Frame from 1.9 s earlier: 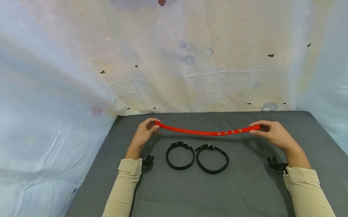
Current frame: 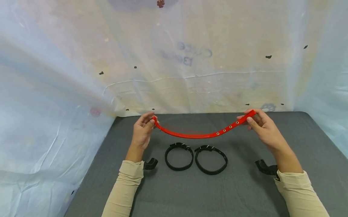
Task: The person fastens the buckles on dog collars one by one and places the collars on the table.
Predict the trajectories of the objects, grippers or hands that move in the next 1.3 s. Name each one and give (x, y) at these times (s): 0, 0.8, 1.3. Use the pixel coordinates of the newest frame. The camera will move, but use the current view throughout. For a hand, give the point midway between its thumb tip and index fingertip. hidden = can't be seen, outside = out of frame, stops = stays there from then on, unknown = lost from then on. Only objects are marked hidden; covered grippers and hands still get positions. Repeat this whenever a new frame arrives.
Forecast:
right hand: (244, 117) (237, 117) (237, 116)

